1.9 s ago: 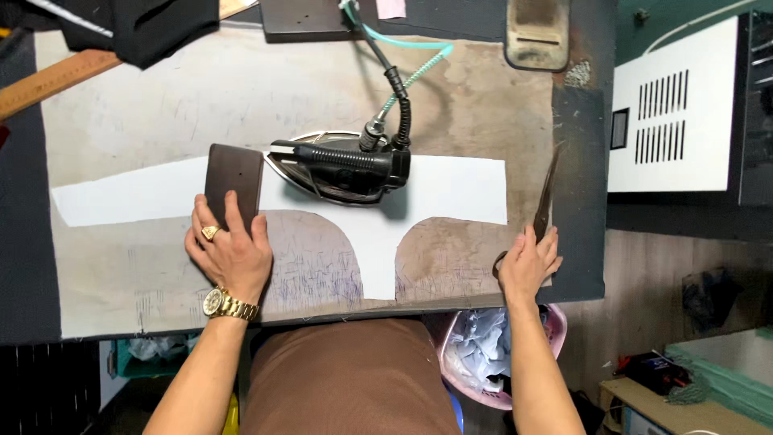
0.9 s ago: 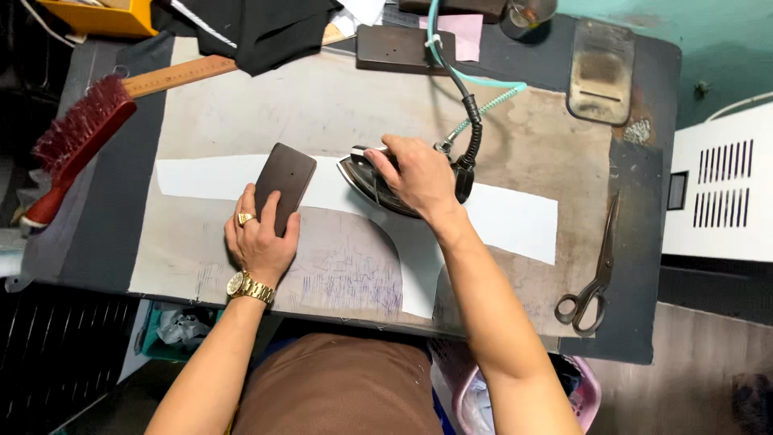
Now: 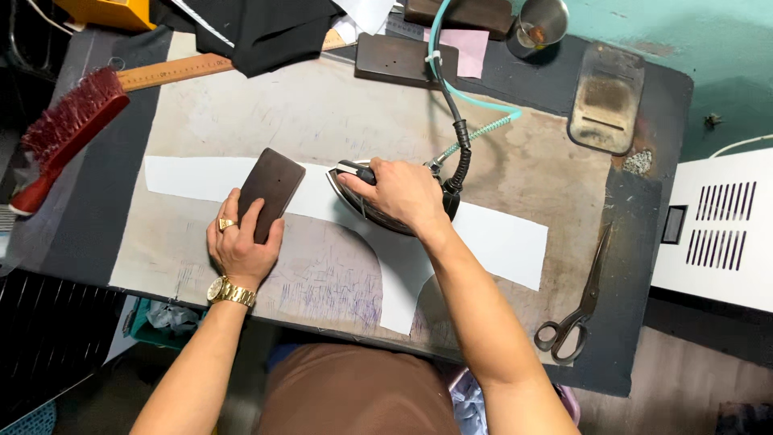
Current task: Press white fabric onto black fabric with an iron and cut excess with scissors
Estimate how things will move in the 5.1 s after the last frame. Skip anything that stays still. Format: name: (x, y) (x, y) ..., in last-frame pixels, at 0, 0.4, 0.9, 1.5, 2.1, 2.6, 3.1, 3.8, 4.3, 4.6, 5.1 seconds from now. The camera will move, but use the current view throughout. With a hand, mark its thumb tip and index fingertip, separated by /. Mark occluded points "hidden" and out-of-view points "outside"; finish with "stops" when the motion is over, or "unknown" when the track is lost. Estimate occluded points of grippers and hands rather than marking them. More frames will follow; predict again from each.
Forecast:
black steam iron: (388, 197) (390, 197) (391, 197) (391, 196) (389, 195) (390, 195) (396, 184) (431, 229) (383, 227) (374, 236) (373, 236)
dark rectangular weight block: (268, 195) (267, 194) (266, 195) (267, 194) (266, 195) (266, 193) (309, 213) (287, 180) (236, 206) stops
left hand: (281, 217)/(263, 202) (282, 218)/(261, 204) (281, 218)/(261, 203) (282, 218)/(262, 203) (281, 217)/(261, 203) (281, 216)/(261, 202) (312, 239)/(304, 218) (291, 207)/(282, 186) (240, 230)/(228, 213) stops
right hand: (342, 180)/(381, 189) (342, 183)/(383, 188) (342, 183)/(383, 185) (341, 181)/(382, 183) (340, 178)/(382, 182) (341, 178)/(384, 182) (361, 170)/(396, 171) (401, 213)/(434, 216) (343, 222)/(379, 219) (332, 234)/(368, 230) (331, 235)/(368, 229)

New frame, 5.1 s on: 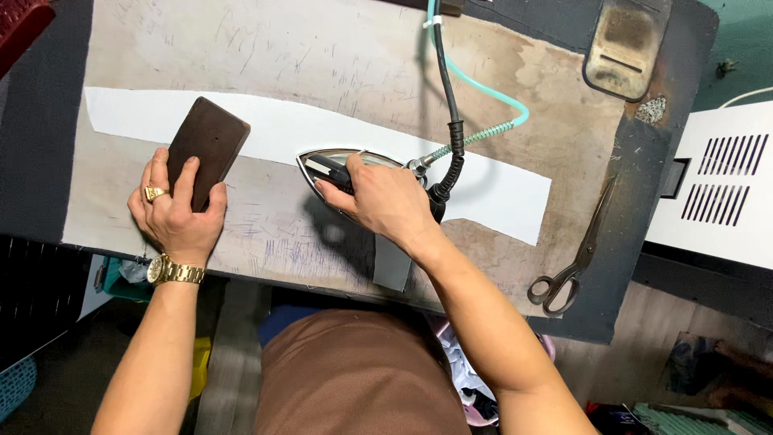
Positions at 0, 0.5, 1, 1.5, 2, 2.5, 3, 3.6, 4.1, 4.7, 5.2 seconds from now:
dark rectangular weight block: (205, 152) (205, 153) (205, 153) (204, 153) (203, 155) (204, 156) (203, 154) (196, 155) (196, 156) (199, 155) (251, 148)
left hand: (213, 181)/(196, 161) (211, 181)/(195, 161) (212, 181)/(195, 161) (211, 182)/(195, 161) (212, 183)/(195, 161) (220, 179)/(197, 163) (221, 180)/(197, 163) (215, 181)/(192, 164) (214, 182)/(190, 163) (216, 183)/(192, 164) (260, 177)/(247, 149)
right hand: (320, 187)/(362, 181) (320, 187)/(361, 180) (319, 187)/(360, 180) (318, 186)/(360, 180) (318, 186)/(361, 183) (289, 278)/(272, 236) (361, 200)/(357, 180) (333, 187)/(352, 177) (324, 191)/(354, 177) stops

